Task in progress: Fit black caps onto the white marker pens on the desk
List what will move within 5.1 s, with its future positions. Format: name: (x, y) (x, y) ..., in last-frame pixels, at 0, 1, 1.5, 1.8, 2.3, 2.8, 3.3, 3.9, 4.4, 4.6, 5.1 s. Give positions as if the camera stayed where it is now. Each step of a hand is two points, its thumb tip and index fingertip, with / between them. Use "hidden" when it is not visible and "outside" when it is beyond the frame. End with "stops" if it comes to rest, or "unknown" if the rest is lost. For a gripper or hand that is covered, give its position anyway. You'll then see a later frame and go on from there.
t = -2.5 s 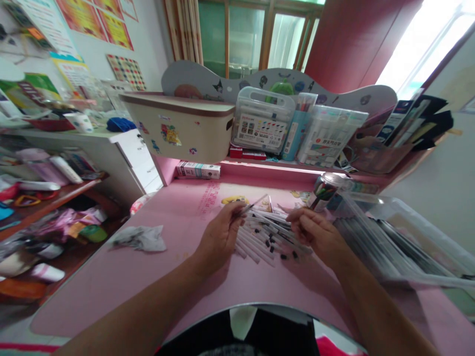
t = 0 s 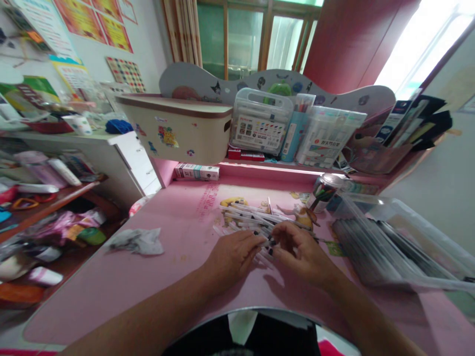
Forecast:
translucent white pen: (261, 241) (265, 237) (264, 237) (265, 237) (253, 227) (237, 224) (251, 227) stops
small black pen cap: (272, 242) (278, 238) (276, 237) (278, 238) (263, 214) (223, 205) (223, 218) (222, 218) (222, 219) (221, 219) (224, 220)
left hand: (260, 248)/(267, 243) (254, 241)/(259, 238) (255, 241)/(259, 237) (256, 243)/(260, 239) (251, 236)/(256, 235) (246, 222)/(242, 221) (242, 222)/(245, 221) (242, 222)/(245, 220) (248, 224)/(247, 224) (249, 224)/(248, 224) (257, 229)/(255, 229)
right hand: (274, 248)/(272, 244) (279, 234)/(285, 250) (279, 236)/(281, 246) (278, 234)/(286, 252) (284, 226)/(287, 244) (277, 248)/(275, 252) (278, 234)/(283, 232) (276, 234)/(282, 236) (272, 236)/(278, 240) (271, 236)/(278, 239) (272, 242)/(272, 239)

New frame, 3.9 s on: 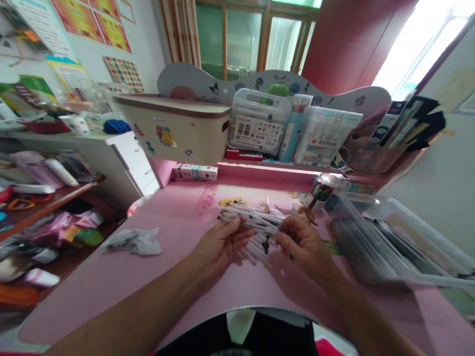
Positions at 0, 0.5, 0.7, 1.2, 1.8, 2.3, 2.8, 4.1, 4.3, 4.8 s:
translucent white pen: (249, 227) (248, 229) (248, 228) (250, 229) (344, 208) (396, 234) hidden hidden hidden hidden
translucent white pen: hidden hidden hidden hidden hidden hidden hidden (241, 227) (231, 227) (228, 221)
left hand: (240, 222)/(243, 220) (246, 223)/(245, 223) (247, 223)/(246, 223) (254, 228)/(253, 229) (252, 235)/(249, 223) (249, 228)/(246, 221) (244, 223)/(241, 217) (245, 224)/(245, 225) (231, 218)/(233, 222) (230, 216)/(233, 220)
right hand: (273, 234)/(280, 235) (270, 236)/(276, 239) (269, 235)/(276, 238) (269, 241)/(270, 238) (354, 221)/(345, 218) (416, 231)/(417, 251) (359, 233)/(352, 240) (279, 230)/(278, 233) (297, 213)/(293, 214) (289, 230)/(288, 232)

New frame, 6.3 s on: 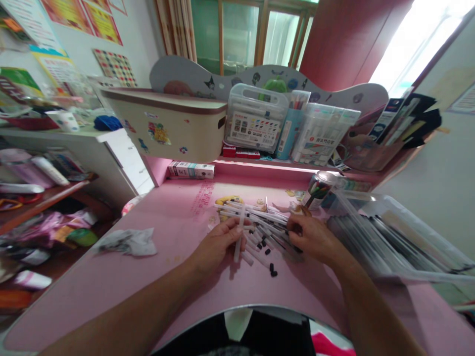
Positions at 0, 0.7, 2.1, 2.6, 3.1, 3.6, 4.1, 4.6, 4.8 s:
translucent white pen: (240, 234) (235, 223) (241, 224) (240, 216) (239, 218) (245, 224) stops
thin black pen refill: (282, 226) (284, 221) (263, 225) hidden hidden hidden hidden hidden hidden
small black pen cap: (272, 267) (272, 267) (272, 267) (272, 267) (271, 257) (269, 230) stops
left hand: (244, 230)/(248, 226) (240, 222)/(241, 218) (236, 222)/(239, 218) (227, 214)/(233, 214) (229, 215)/(234, 215) (236, 223)/(240, 219) (240, 224)/(242, 221) stops
right hand: (294, 233)/(292, 236) (297, 224)/(298, 224) (273, 227)/(270, 225) (277, 262)/(275, 266) (275, 261)/(269, 264) (270, 237)/(266, 232) (269, 235)/(269, 230) (269, 233)/(267, 231) (271, 231)/(267, 231)

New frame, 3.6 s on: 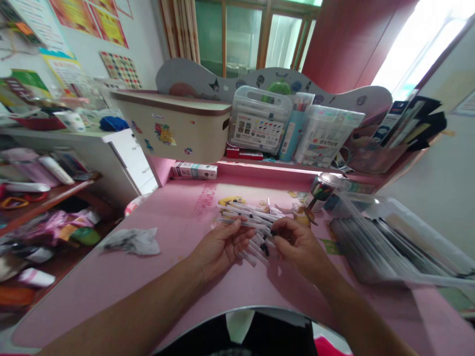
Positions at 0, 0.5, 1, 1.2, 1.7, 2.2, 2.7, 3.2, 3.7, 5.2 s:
translucent white pen: (248, 224) (249, 226) (249, 227) (249, 227) (248, 225) (249, 227) (250, 228) (250, 228) (250, 228) (233, 227)
left hand: (239, 223)/(243, 219) (243, 225)/(246, 222) (244, 226)/(246, 222) (244, 226)/(246, 221) (243, 225)/(246, 223) (245, 225)/(248, 222) (245, 227)/(249, 223) (245, 227)/(249, 223) (246, 228)/(249, 224) (228, 213)/(232, 220)
right hand: (274, 238)/(270, 233) (273, 236)/(272, 231) (273, 234)/(271, 232) (274, 232)/(270, 232) (274, 234)/(270, 232) (274, 231)/(274, 235) (277, 229)/(274, 239) (276, 232)/(275, 239) (275, 231)/(275, 241) (262, 241)/(261, 242)

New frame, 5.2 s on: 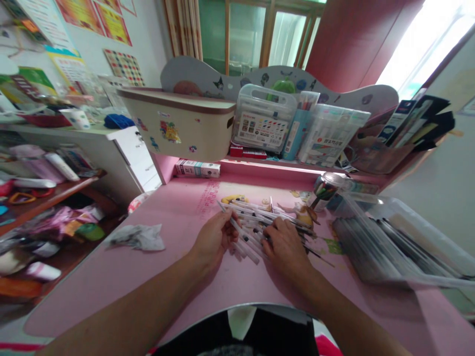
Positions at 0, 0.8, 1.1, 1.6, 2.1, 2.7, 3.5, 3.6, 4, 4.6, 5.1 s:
translucent white pen: (236, 224) (255, 233) (257, 235) (262, 237) (261, 237) (256, 253) (393, 224) hidden hidden hidden hidden
left hand: (231, 211)/(235, 218) (258, 236)/(261, 238) (261, 239)/(264, 242) (260, 243)/(273, 247) (258, 242)/(268, 242) (251, 258)/(264, 226) (248, 232)/(248, 209) (248, 232)/(248, 210) (246, 233)/(250, 214) (241, 226)/(244, 208) (240, 227)/(246, 212)
right hand: (265, 239)/(264, 240) (279, 224)/(277, 225) (284, 221)/(279, 222) (276, 228)/(274, 230) (275, 227)/(275, 231) (262, 253)/(259, 254) (377, 222)/(368, 220) (371, 226)/(362, 227) (375, 226)/(368, 229) (283, 242)/(280, 251) (272, 260)/(270, 265)

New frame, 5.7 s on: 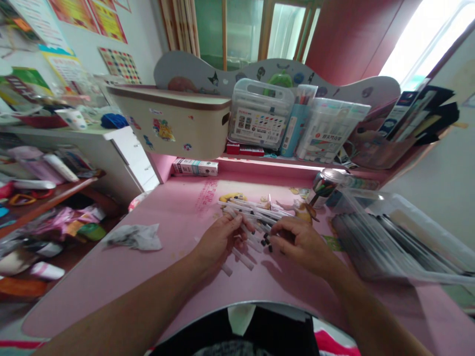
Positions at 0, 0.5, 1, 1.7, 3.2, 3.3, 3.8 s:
translucent white pen: (241, 222) (235, 218) (216, 267) (242, 234) (247, 238) (247, 238) (256, 225)
thin black pen refill: hidden hidden hidden (297, 228) (281, 235) stops
left hand: (245, 216)/(246, 224) (238, 207)/(237, 217) (238, 268)/(225, 273) (252, 234)/(254, 247) (257, 246)/(265, 252) (255, 245)/(265, 250) (252, 232)/(259, 221)
right hand: (277, 235)/(274, 239) (307, 240)/(307, 246) (317, 246)/(312, 250) (315, 248)/(314, 250) (294, 237)/(293, 230) (292, 237)/(291, 230) (280, 229)/(275, 236)

